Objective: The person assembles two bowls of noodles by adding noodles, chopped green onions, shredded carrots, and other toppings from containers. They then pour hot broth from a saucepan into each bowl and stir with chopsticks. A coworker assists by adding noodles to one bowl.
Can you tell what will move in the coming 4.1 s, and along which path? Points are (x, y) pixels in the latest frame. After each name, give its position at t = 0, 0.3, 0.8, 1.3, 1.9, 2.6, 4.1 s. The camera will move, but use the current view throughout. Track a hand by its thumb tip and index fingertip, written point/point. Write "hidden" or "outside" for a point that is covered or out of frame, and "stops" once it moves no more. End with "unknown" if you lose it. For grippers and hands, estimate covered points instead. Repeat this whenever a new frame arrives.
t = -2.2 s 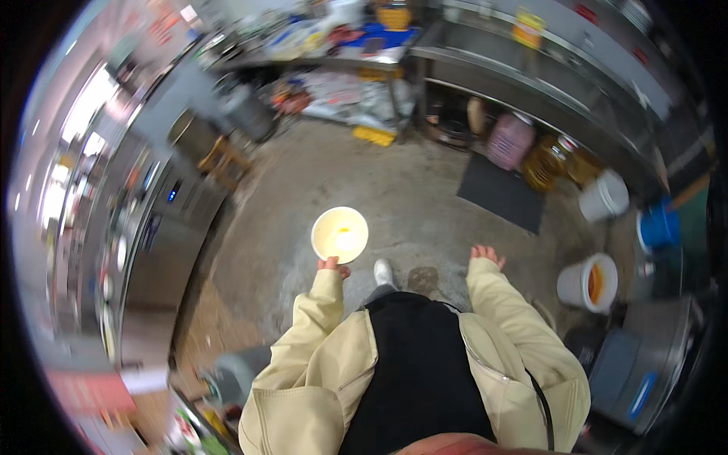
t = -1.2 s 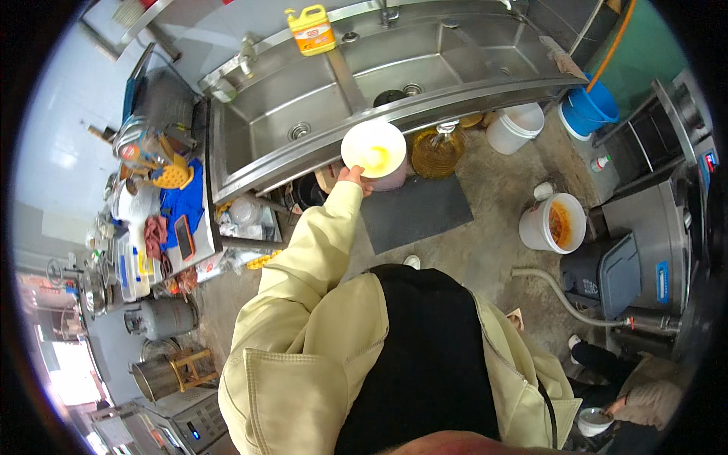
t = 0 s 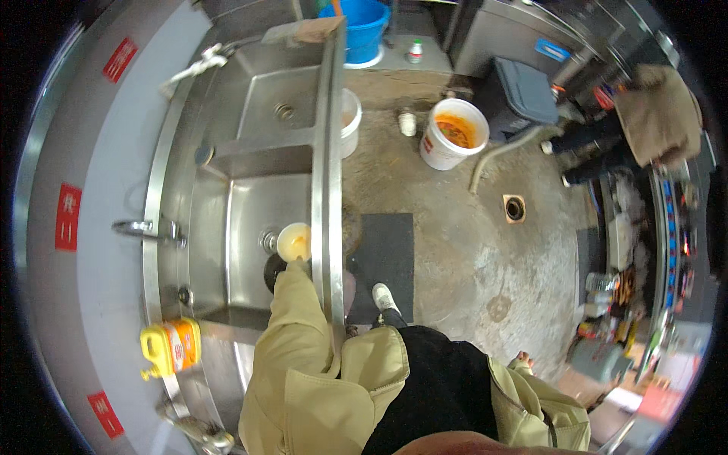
small white bowl with yellow residue: (296, 242) (286, 232) (303, 268) hidden hidden hidden hidden
left hand: (298, 234)/(303, 242) (291, 228)/(295, 236) (406, 243)/(413, 262) (451, 280)/(433, 290) (553, 280)/(539, 282) (573, 257)/(560, 259) (616, 242)/(612, 248)
right hand: (514, 356)/(519, 354) (487, 381)/(490, 377) (461, 414)/(458, 415) (460, 421)/(457, 424) (497, 413)/(491, 415) (603, 340)/(601, 342) (626, 318)/(621, 321)

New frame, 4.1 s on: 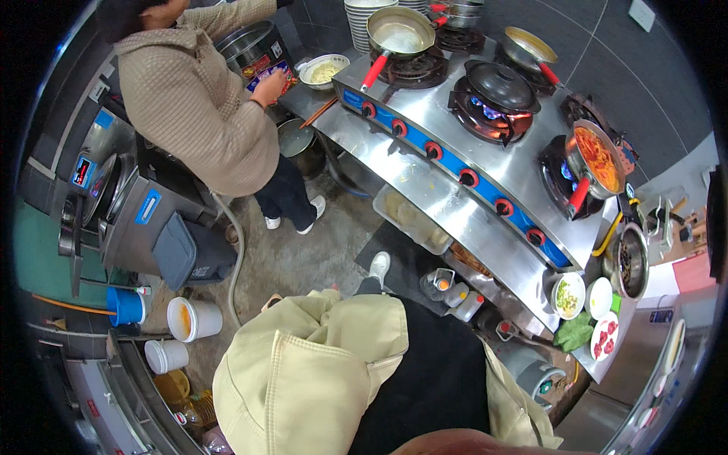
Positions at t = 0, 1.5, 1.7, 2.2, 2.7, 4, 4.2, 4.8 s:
large patterned bowl of noodles: (324, 72) (308, 87) (295, 98) (285, 134) (315, 224) (427, 351) (429, 360) (445, 342)
red stove knob: (536, 238) (536, 238) (536, 238) (540, 257) (544, 266) (506, 175) hidden hidden
left hand: (343, 276)/(343, 288) (347, 6)/(345, 6) outside outside (300, 254)/(303, 242) (391, 336)/(405, 318) (388, 332)/(411, 322) (431, 307)/(454, 312)
right hand: (483, 325)/(485, 327) (456, 371)/(465, 374) (502, 331)/(508, 327) (535, 259)/(531, 266) (536, 265)/(525, 274) outside outside (328, 388)/(321, 388)

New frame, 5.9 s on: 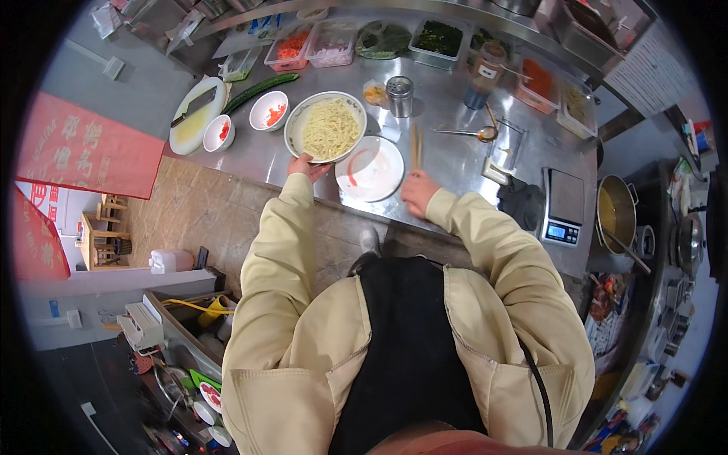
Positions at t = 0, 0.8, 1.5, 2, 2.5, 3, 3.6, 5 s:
large patterned bowl of noodles: (325, 127) (362, 134) stops
pair of wooden chopsticks: (416, 149) (439, 144) stops
handful of chopped green onions: hidden hidden hidden hidden (373, 90) (368, 154) (371, 137) (384, 126)
left hand: (309, 156)/(306, 150) (351, 81)/(356, 93) (435, 80)/(439, 67) (439, 72)/(437, 66) (384, 86)/(384, 89) (368, 148)/(375, 145) (351, 153)/(357, 152) (391, 82)/(390, 83)
right hand: (409, 203)/(408, 199) (371, 180)/(387, 153) (426, 200)/(438, 184) (430, 207)/(442, 189) (414, 204)/(423, 185) (387, 207)/(396, 186) (394, 201)/(404, 182) (426, 187)/(436, 174)

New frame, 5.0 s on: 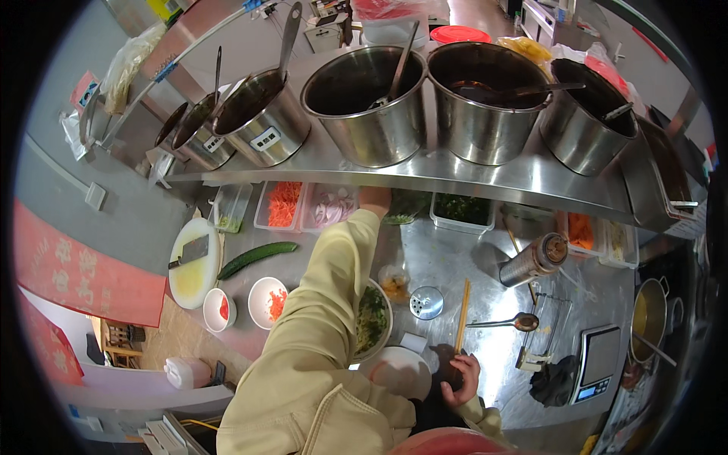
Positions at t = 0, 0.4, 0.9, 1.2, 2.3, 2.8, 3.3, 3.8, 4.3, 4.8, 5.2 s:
white plate with red smear: (397, 375) (397, 375) (397, 375) (397, 375) (397, 375) (397, 375) (397, 375) (397, 375) (397, 375) (400, 371) (430, 334)
metal seasoning shaker: (425, 304) (425, 304) (425, 304) (425, 304) (425, 304) (425, 304) (425, 304) (425, 304) (425, 304) (436, 300) (433, 267)
pinch of chopped cilantro: hidden hidden (388, 198) (376, 222) (377, 290) (373, 306) (373, 313) stops
left hand: (384, 184)/(383, 181) (383, 177)/(382, 174) (380, 199)/(381, 192) (367, 223)/(368, 216) (372, 298)/(377, 294) (364, 309)/(370, 304) (366, 313)/(372, 310) (365, 308)/(366, 301) (366, 309)/(380, 295) (432, 309)/(447, 269) (428, 264)/(436, 231)
right hand: (438, 384)/(452, 365) (439, 380)/(451, 360) (437, 383)/(451, 363) (421, 390)/(433, 369) (400, 416)/(411, 396) unknown

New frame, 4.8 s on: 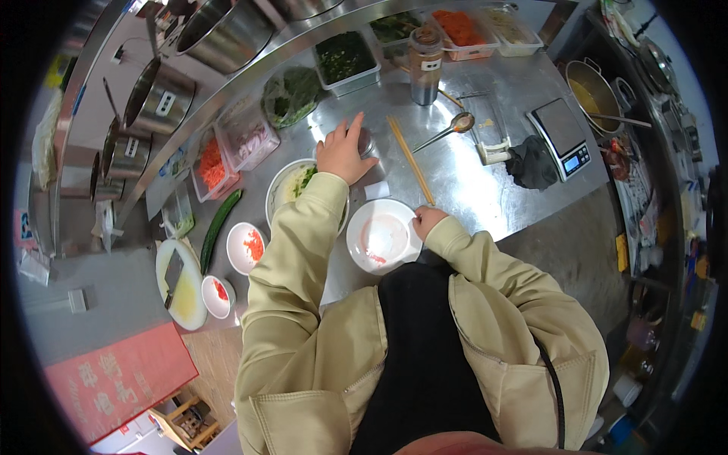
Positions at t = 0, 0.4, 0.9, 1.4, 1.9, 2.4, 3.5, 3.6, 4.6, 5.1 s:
white plate with red smear: (384, 237) (388, 189) (372, 145) stops
metal seasoning shaker: (363, 146) (345, 129) (351, 104) hidden hidden hidden (326, 118) stops
bunch of dark leafy greens: hidden hidden hidden hidden hidden (375, 51) (289, 214) (288, 217) stops
left hand: (370, 161)/(359, 120) (345, 130)/(334, 101) (353, 105)/(346, 83) (387, 44)/(385, 37) (372, 56)/(368, 51) (361, 44)/(360, 45) (289, 220)/(281, 215) (287, 223)/(279, 213) (468, 46)/(458, 42) (446, 43)/(438, 41)
right hand: (414, 219)/(416, 216) (417, 178)/(419, 178) (420, 160)/(423, 154) (487, 172)/(484, 160) (482, 172)/(478, 156) (478, 173)/(473, 154) (402, 285)/(390, 260) (404, 285)/(393, 260) (538, 183)/(528, 158) (545, 166)/(535, 147)

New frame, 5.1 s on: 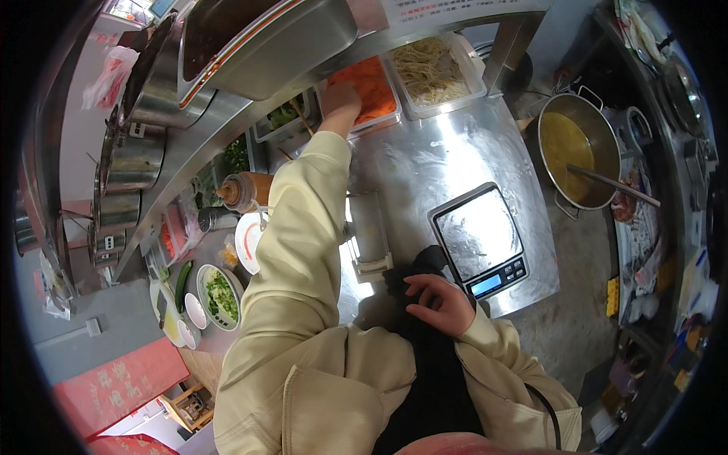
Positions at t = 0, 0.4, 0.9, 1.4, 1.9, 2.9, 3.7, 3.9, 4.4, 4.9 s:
pinch of shredded carrots: (348, 86) (360, 105) (266, 303) (229, 307) (227, 316) stops
pinch of bean sprouts: hidden hidden hidden hidden hidden (417, 59) (343, 267) (257, 319) (219, 277) (217, 282)
left hand: (355, 91)/(349, 86) (354, 97)/(358, 98) (259, 304)/(266, 299) (232, 312)/(226, 306) (228, 323)/(216, 310) (424, 80)/(420, 74) (332, 260)/(340, 249) (248, 316)/(254, 305) (218, 274)/(218, 266) (207, 288)/(201, 271)
right hand: (410, 311)/(408, 281) (389, 320)/(382, 291) (331, 356)/(318, 334) (292, 381)/(278, 363) (298, 383)/(288, 363) (442, 307)/(445, 277) (376, 350)/(365, 321) (329, 376)/(318, 353) (287, 397)/(278, 378) (284, 389)/(275, 368)

